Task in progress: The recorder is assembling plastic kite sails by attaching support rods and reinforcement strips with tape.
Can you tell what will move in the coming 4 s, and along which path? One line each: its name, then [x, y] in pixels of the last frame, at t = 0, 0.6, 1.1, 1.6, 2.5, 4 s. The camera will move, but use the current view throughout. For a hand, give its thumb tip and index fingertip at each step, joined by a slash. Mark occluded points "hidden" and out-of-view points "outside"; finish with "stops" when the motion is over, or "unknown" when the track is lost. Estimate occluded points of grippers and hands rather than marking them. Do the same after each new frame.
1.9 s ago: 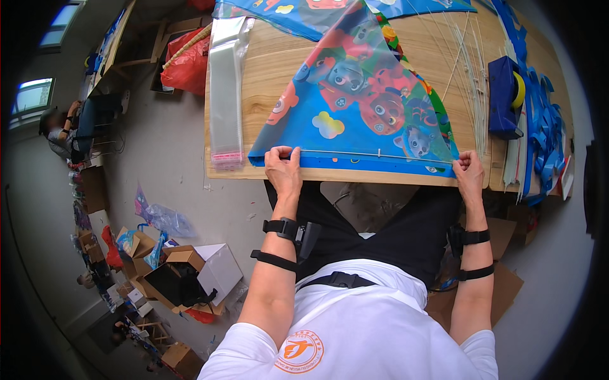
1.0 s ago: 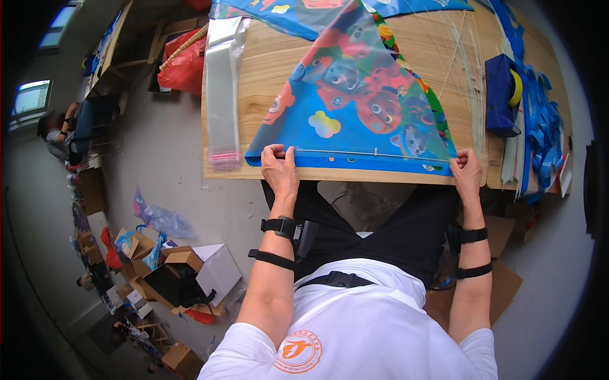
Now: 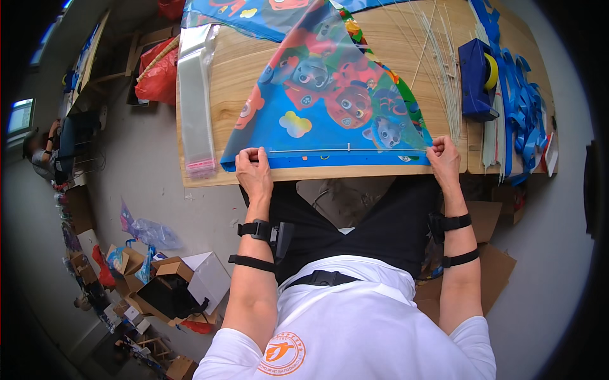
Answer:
left hand: [265, 149]/[258, 153] [261, 153]/[256, 151] [257, 153]/[251, 154] [258, 150]/[251, 151] [253, 150]/[248, 149] [326, 187]/[321, 146]
right hand: [429, 147]/[434, 144] [429, 147]/[433, 143] [425, 147]/[430, 143] [428, 147]/[432, 143] [427, 150]/[432, 145] [345, 187]/[358, 145]

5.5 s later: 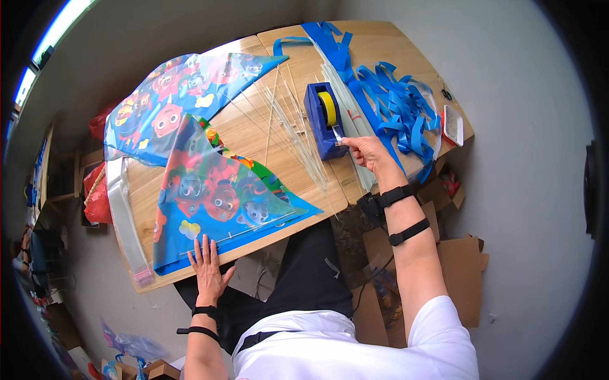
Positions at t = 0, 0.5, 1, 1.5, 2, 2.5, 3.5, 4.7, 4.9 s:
piece of clear tape: [337, 136] [340, 142] [338, 166] [243, 232] [238, 231] [239, 230] [239, 231] [238, 225] [236, 225]
left hand: [234, 269]/[212, 240] [231, 271]/[212, 239] [232, 273]/[213, 241] [251, 261]/[240, 241] [249, 261]/[242, 240] [245, 262]/[242, 241] [244, 263]/[245, 238] [240, 252]/[217, 232] [221, 247]/[202, 230]
right hand: [342, 137]/[351, 143] [347, 148]/[346, 151] [339, 162]/[338, 166] [250, 231]/[249, 233] [243, 229]/[244, 231] [244, 228]/[245, 229] [243, 227]/[244, 225] [239, 213]/[249, 205] [238, 206]/[244, 201]

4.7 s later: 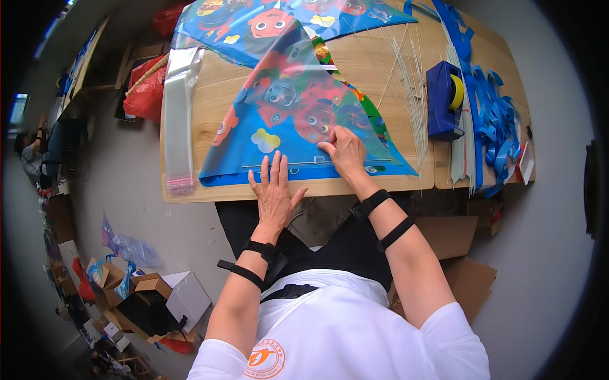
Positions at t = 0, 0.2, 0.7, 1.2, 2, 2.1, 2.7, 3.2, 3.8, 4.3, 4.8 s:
piece of clear tape: hidden hidden hidden [450, 129] [439, 119] [440, 123] [393, 147] [316, 163] [309, 155] stops
left hand: [307, 189]/[292, 159] [284, 176]/[272, 151] [311, 213]/[316, 187] [308, 216]/[311, 185] unknown
right hand: [320, 147]/[335, 143] [323, 140]/[332, 137] [452, 127]/[450, 131] [453, 130]/[454, 138] [441, 120]/[438, 122] [440, 122]/[437, 124] [402, 158]/[393, 152] [321, 164]/[318, 166] [323, 161]/[313, 159] stops

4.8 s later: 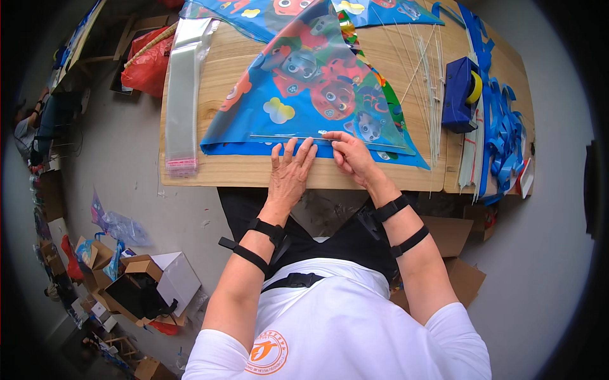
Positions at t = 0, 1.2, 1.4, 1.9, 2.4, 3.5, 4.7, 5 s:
folded blue cartoon kite sail: [317, 96] [317, 96] [317, 96] [317, 96] [317, 96] [317, 96] [333, 73] [324, 88]
left hand: [301, 167]/[314, 145] [303, 161]/[320, 144] [303, 161]/[319, 143] [300, 163]/[319, 145] [305, 154]/[324, 133] [307, 182]/[312, 148] [256, 104]/[266, 93] [252, 125]/[264, 126]
right hand: [334, 142]/[323, 138] [339, 136]/[334, 126] [331, 133]/[339, 121] [324, 132]/[338, 123] [337, 125]/[343, 123] [392, 175]/[413, 158] [391, 147]/[401, 128] [394, 134]/[407, 114]

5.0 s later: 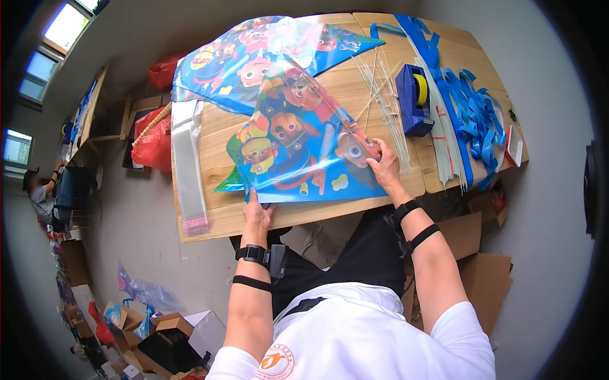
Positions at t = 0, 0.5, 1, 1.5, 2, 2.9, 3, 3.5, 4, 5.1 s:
folded blue cartoon kite sail: [297, 142] [296, 152] [313, 160] [301, 152] stops
thin white support rod: hidden hidden hidden hidden hidden hidden hidden hidden [372, 96] [287, 199]
left hand: [248, 188]/[259, 186] [291, 173]/[284, 155] [319, 105]/[308, 80] [297, 91]/[290, 73] [288, 89]/[282, 70] [288, 225]/[274, 199] stops
right hand: [365, 161]/[371, 140] [330, 159]/[342, 131] [337, 190]/[351, 160] [330, 186]/[345, 152] [366, 222]/[387, 193] [363, 159]/[365, 151] [382, 141]/[382, 140] [380, 117]/[382, 117] [376, 97]/[376, 97] [286, 204]/[276, 192]

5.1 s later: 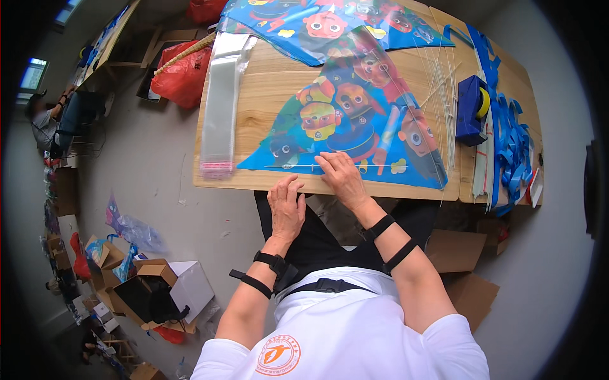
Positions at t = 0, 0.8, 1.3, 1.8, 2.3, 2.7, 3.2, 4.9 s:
thin white support rod: [333, 166] [344, 168] [326, 167] stops
left hand: [302, 196]/[302, 181] [313, 170]/[314, 164] [315, 165]/[316, 157] [316, 169]/[322, 159] [322, 170]/[325, 161] [317, 168]/[324, 161] [313, 166]/[323, 160] [322, 169]/[323, 162]
right hand: [329, 170]/[324, 156] [363, 170]/[365, 166] [342, 166]/[343, 165] [337, 167]/[336, 166] [336, 167]/[335, 165] [334, 167]/[334, 166] [335, 167]/[334, 166] [340, 169]/[337, 168]

